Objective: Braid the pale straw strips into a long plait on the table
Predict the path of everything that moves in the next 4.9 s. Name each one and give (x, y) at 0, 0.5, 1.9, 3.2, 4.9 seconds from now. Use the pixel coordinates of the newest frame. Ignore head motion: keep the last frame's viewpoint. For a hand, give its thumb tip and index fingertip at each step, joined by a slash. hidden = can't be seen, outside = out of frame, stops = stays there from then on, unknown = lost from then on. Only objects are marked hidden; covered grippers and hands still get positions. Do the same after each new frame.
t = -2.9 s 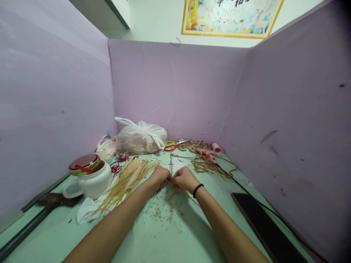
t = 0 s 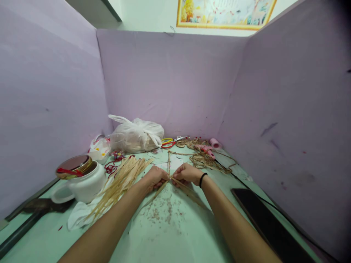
pale straw plait with loose ends: (169, 175) (169, 176) (168, 168) (169, 175) (168, 177)
left hand: (171, 177)/(165, 180) (170, 178)/(165, 180) (171, 186)/(171, 186) (167, 177)/(167, 178) (166, 179)/(166, 181)

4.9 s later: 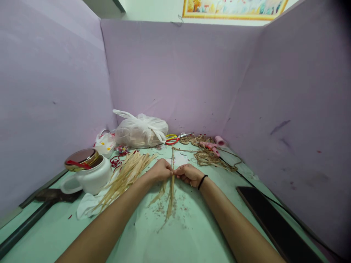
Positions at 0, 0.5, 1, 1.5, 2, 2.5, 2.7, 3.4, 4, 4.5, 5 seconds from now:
pale straw plait with loose ends: (173, 172) (172, 164) (173, 172) stops

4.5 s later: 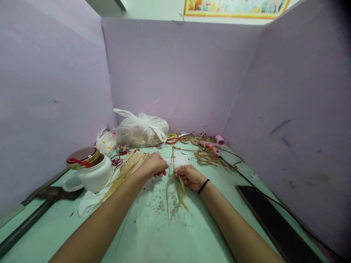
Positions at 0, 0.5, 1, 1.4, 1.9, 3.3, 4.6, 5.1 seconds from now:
single pale straw strip: hidden hidden hidden hidden hidden (144, 146) (156, 185) (155, 207)
left hand: (169, 170)/(168, 175) (173, 175)/(175, 177) (176, 177)/(173, 178) (174, 176)/(169, 176) (173, 177)/(172, 177) (143, 133)/(143, 134) (169, 177)/(167, 178) (172, 177)/(171, 179)
right hand: (175, 174)/(177, 175) (175, 176)/(176, 176) (179, 176)/(181, 179) (175, 181)/(178, 183) (175, 176)/(177, 177) stops

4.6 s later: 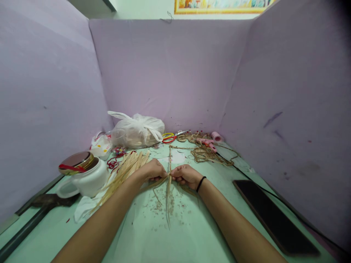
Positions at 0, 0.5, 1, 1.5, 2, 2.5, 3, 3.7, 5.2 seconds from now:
single pale straw strip: (154, 186) (153, 208) (154, 203) (166, 217) (182, 204) (199, 197) (201, 202) (196, 212) hidden
left hand: (166, 176)/(164, 178) (169, 176)/(168, 178) (170, 177)/(163, 176) (175, 176)/(168, 176) (172, 176)/(169, 177) (173, 176)/(170, 177) (173, 176)/(168, 177) (173, 178)/(169, 176) (166, 179)/(165, 180)

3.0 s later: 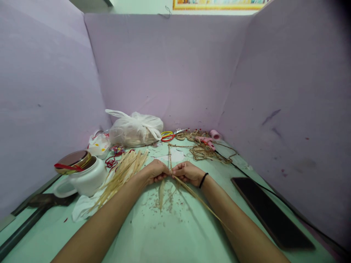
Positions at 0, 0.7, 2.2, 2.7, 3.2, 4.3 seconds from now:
single pale straw strip: (200, 199) (194, 209) hidden hidden hidden hidden
left hand: (172, 174)/(167, 175) (171, 176)/(168, 174) (165, 177)/(164, 178) (169, 184)/(168, 184) (169, 178)/(168, 178) (166, 178)/(161, 177)
right hand: (173, 175)/(173, 176) (176, 176)/(177, 177) (169, 175)/(170, 177) (169, 177)/(171, 176) (167, 174)/(168, 177) (171, 184)/(168, 188)

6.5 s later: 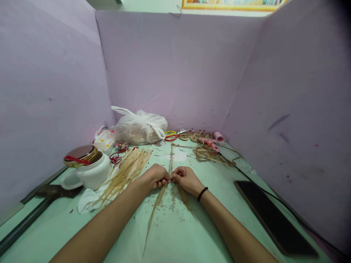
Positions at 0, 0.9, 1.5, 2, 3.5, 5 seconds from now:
right hand: (173, 177)/(172, 178) (169, 183)/(173, 190) (174, 180)/(174, 182) (175, 181)/(174, 179) (178, 181)/(177, 185) (175, 180)/(175, 181)

